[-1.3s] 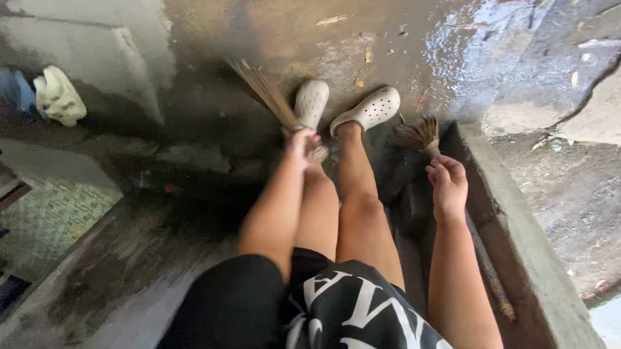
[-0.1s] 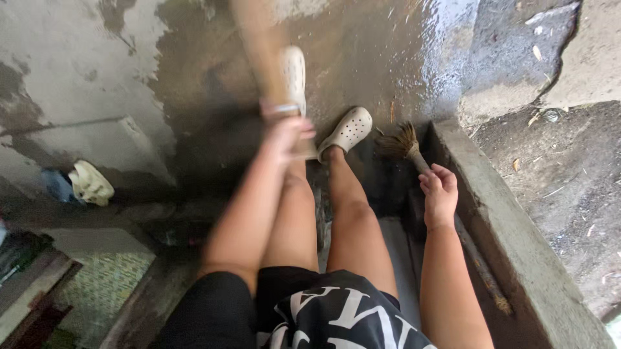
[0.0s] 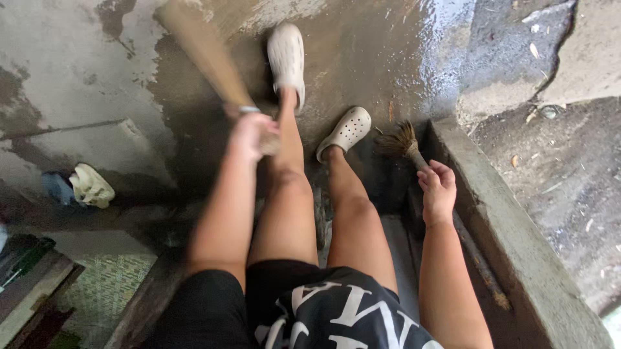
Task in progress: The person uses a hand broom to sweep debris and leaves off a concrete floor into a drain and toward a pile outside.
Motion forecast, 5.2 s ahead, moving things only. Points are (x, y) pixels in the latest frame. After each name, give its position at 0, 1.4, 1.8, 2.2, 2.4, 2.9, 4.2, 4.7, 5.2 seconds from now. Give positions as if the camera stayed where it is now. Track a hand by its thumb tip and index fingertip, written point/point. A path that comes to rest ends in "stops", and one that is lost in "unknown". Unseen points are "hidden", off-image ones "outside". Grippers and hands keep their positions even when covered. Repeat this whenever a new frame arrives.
stick hand broom: (221, 76) outside outside outside outside outside outside outside outside
left hand: (269, 118)/(266, 115) outside outside (254, 21)/outside (243, 34)/outside (367, 63)/(362, 10) (494, 80)/(465, 24) (597, 77)/(594, 22) outside
right hand: (430, 170)/(432, 163) (370, 46)/(372, 37) (362, 69)/(367, 61) (365, 69)/(368, 60) (391, 75)/(393, 67) (464, 97)/(465, 91) (511, 126)/(512, 119) (521, 138)/(520, 132) (520, 129)/(518, 124)

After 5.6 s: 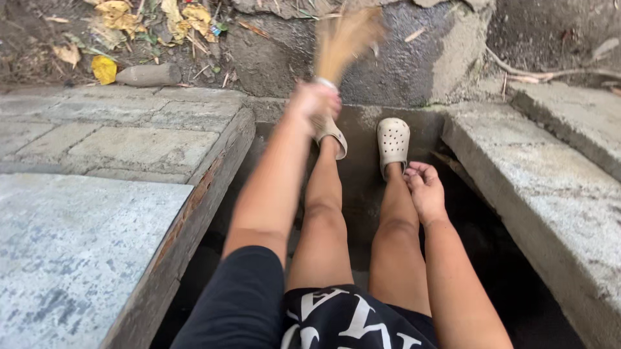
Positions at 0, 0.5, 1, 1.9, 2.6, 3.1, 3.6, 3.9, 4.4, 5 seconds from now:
stick hand broom: (338, 56) (297, 90) (359, 86) (448, 123) outside hidden hidden hidden hidden outside
left hand: (335, 94)/(331, 92) (279, 128)/(269, 121) (342, 138)/(318, 113) (399, 218)/(391, 193) (449, 251)/(439, 226) (292, 342)/(363, 281) outside unknown
right hand: (414, 174)/(412, 166) (398, 185)/(397, 177) (384, 175)/(383, 167) (418, 175)/(398, 173) (476, 300)/(462, 282) unknown

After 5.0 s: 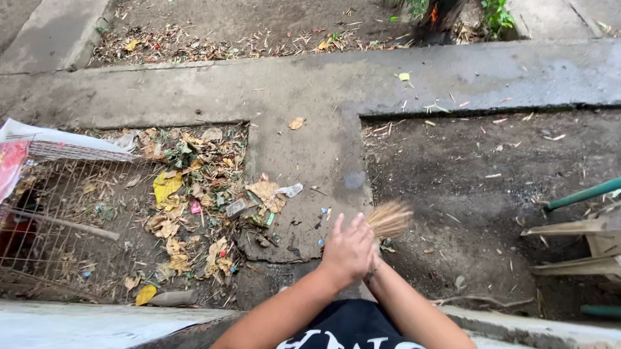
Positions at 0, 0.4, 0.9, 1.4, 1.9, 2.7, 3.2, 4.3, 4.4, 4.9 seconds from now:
stick hand broom: (380, 225) (332, 212) (278, 313) (272, 260) (285, 256) (252, 238) (261, 231) (340, 220) (315, 207) (324, 242)
left hand: (375, 247)/(371, 231) (315, 226)/(310, 221) (294, 317)/(288, 323) (285, 256)/(288, 256) (287, 248)/(291, 248) (269, 244)/(256, 246) (265, 241)/(265, 240) (334, 227)/(333, 228) (309, 218)/(310, 219) (319, 251)/(318, 255)
right hand: (357, 224)/(348, 221) (325, 227)/(317, 238) (300, 253)/(301, 255) (327, 237)/(327, 238) (323, 217)/(323, 219) (331, 226)/(330, 227) (318, 236)/(316, 236) (357, 213)/(356, 212) (360, 214)/(359, 213) (349, 217)/(348, 215)

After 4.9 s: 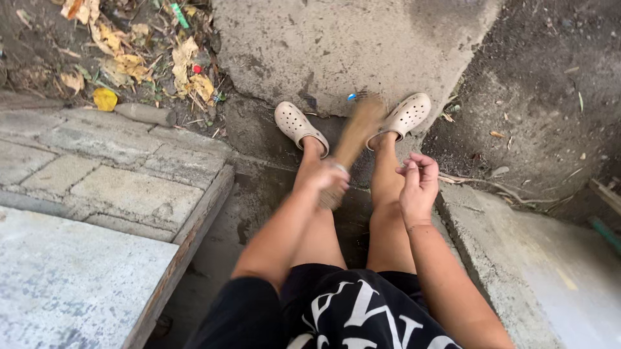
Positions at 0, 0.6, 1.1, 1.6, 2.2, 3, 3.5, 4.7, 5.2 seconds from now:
stick hand broom: (351, 145) (269, 111) (199, 151) (164, 72) (117, 52) (25, 1) (23, 77) (93, 162) (53, 64)
left hand: (339, 168)/(336, 160) (275, 143)/(273, 127) (223, 162)/(221, 162) (198, 113)/(201, 108) (141, 92)/(137, 83) (91, 70)/(70, 57) (61, 124)/(70, 127) (117, 205)/(112, 187) (98, 127)/(83, 104)
right hand: (412, 166)/(412, 159) (341, 153)/(342, 147) (266, 116)/(265, 108) (217, 39)/(215, 29) (214, 28)/(213, 21) (232, 47)/(232, 39) (153, 36)/outside (186, 39)/outside (369, 17)/outside

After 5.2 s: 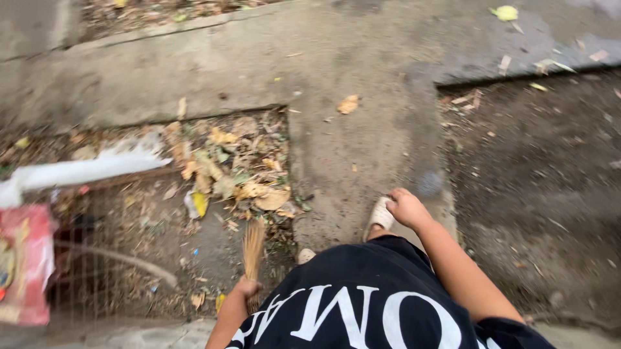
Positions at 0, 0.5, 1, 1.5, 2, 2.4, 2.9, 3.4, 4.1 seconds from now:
stick hand broom: (252, 257) (317, 178) (389, 124) (285, 140) (298, 138) (299, 139) (327, 64) (301, 63) (257, 234)
left hand: (267, 284)/(257, 276) (322, 201)/(318, 198) (384, 142)/(381, 143) (289, 150)/(288, 154) (304, 154)/(304, 156) (310, 152)/(313, 155) (328, 89)/(322, 89) (334, 72)/(318, 60) (283, 253)/(273, 246)
right hand: (386, 204)/(387, 194) (436, 178)/(437, 170) (404, 171)/(404, 168) (361, 162)/(361, 158) (348, 147)/(347, 145) (358, 139)/(356, 140) (332, 91)/(327, 99) (316, 89)/(305, 96) (281, 216)/(291, 228)

